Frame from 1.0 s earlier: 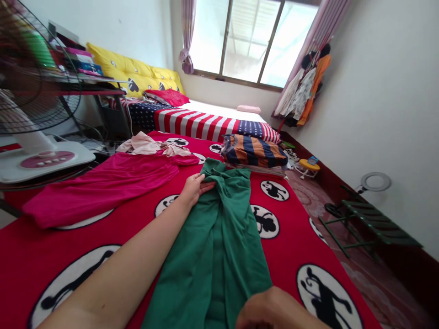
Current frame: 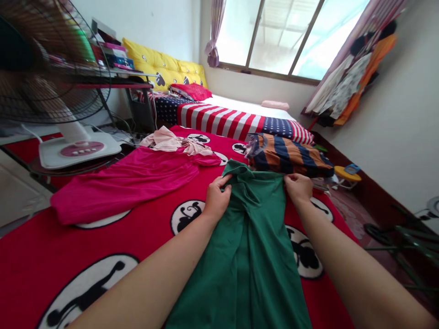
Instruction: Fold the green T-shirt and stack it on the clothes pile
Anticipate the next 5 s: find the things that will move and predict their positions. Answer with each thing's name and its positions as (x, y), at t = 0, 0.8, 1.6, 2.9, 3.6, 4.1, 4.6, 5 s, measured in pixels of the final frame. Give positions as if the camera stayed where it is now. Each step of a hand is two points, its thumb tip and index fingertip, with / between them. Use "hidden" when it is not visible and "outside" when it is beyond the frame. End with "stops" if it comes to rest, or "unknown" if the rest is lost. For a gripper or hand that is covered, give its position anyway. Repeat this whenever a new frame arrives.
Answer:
green T-shirt: (246, 249) (246, 249) (247, 248) (240, 277) (245, 299) outside (250, 236) (254, 250)
left hand: (230, 185)/(234, 174) (241, 192)/(236, 195) (235, 194)/(235, 190) (231, 195)/(235, 187) outside unknown
right hand: (286, 178)/(285, 178) (252, 181)/(250, 179) (253, 172)/(253, 171) (303, 291)/(291, 274) outside unknown

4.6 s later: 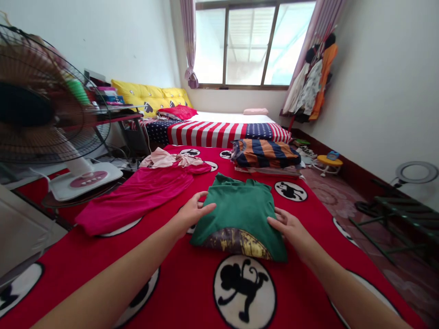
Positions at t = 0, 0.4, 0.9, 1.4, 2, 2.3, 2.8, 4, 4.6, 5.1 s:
green T-shirt: (239, 218) (240, 224) (240, 238) (237, 236) (237, 239) (236, 242) (233, 240) (237, 240) (238, 241) (241, 238)
left hand: (220, 202)/(210, 193) (213, 244)/(216, 213) (218, 201)/(213, 202) (216, 220)/(215, 214) (219, 221)/(217, 214) (215, 223)/(213, 224) (220, 195)/(214, 197) (222, 199)/(229, 192) (223, 196)/(230, 182) (228, 200)/(221, 187)
right hand: (266, 213)/(264, 205) (269, 243)/(262, 225) (236, 203)/(236, 203) (226, 247)/(231, 255) (228, 248)/(226, 240) (217, 219)/(225, 232) (225, 203)/(225, 200) (232, 210)/(238, 210) (235, 203)/(234, 193) (265, 204)/(273, 209)

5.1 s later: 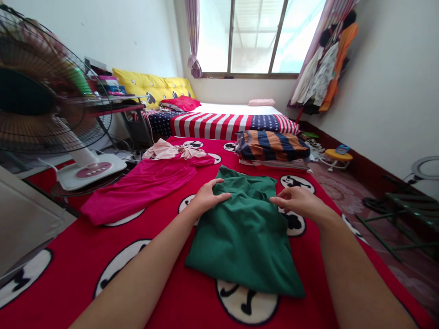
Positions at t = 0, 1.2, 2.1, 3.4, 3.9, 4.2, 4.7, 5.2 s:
green T-shirt: (244, 232) (246, 234) (246, 234) (244, 231) (243, 226) (244, 224) (244, 214) (245, 212)
left hand: (231, 194)/(224, 180) (245, 241)/(255, 235) (237, 207)/(248, 202) (223, 195)/(217, 189) (222, 190)/(215, 182) (226, 200)/(231, 190) (224, 186)/(218, 171) (225, 181)/(225, 176)
right hand: (270, 199)/(278, 204) (263, 199)/(260, 196) (255, 207)/(247, 206) (266, 206)/(265, 191) (267, 208)/(265, 184) (272, 207)/(265, 207) (272, 193)/(272, 182) (269, 193)/(266, 186)

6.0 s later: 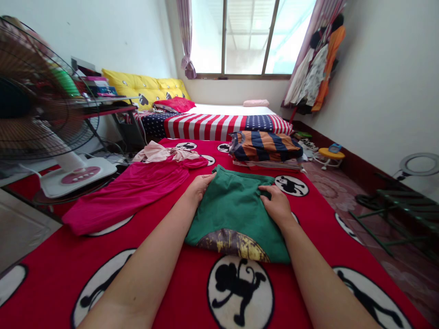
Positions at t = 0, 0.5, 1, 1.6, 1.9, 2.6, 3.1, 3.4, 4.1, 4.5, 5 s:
green T-shirt: (237, 214) (236, 213) (240, 215) (243, 215) (239, 216) (236, 209) (234, 203) (238, 201) (254, 211) (243, 213) (247, 214)
left hand: (222, 172)/(220, 178) (210, 171)/(209, 170) (230, 177)/(233, 175) (237, 192)/(232, 176) (235, 192)/(228, 177) (206, 181)/(206, 176) (203, 178)/(205, 173) (200, 171)/(203, 170) (183, 164)/(193, 167) (196, 168)/(199, 169) (208, 179)/(209, 174)
right hand: (262, 196)/(258, 188) (262, 195)/(262, 184) (264, 188)/(265, 174) (269, 182)/(270, 172) (246, 195)/(251, 182) (238, 263)/(217, 224) (234, 224)/(218, 221) (243, 192)/(228, 179) (294, 204)/(288, 201) (235, 202)/(232, 196) (211, 230)/(212, 207)

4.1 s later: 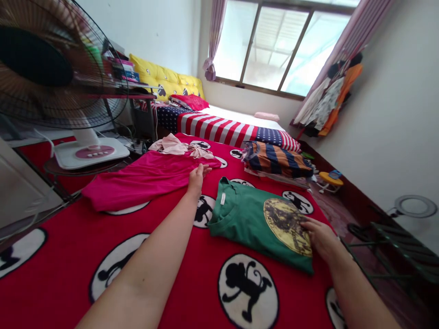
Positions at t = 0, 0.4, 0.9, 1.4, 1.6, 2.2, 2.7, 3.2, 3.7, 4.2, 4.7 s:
left hand: (202, 161)/(209, 166) (214, 168)/(214, 169) (222, 181)/(224, 175) (228, 191)/(236, 187) (227, 191)/(235, 183) (222, 187)/(220, 186) (222, 227)/(222, 209) (214, 224)/(215, 221) (252, 197)/(256, 192) (258, 207)/(252, 190) (260, 209)/(251, 191)
right hand: (302, 219)/(296, 216) (252, 207)/(247, 201) (222, 229)/(224, 207) (221, 230)/(224, 207) unknown

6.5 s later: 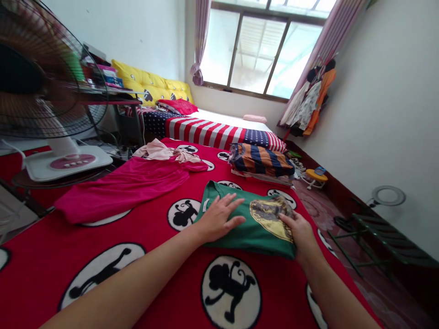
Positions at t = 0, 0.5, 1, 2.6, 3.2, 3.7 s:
green T-shirt: (247, 221) hidden hidden (265, 158) stops
left hand: (243, 216)/(243, 199) (221, 198)/(219, 188) (218, 198)/(219, 189) (219, 198)/(219, 188) (202, 172)/(205, 166) (170, 153)/(165, 153)

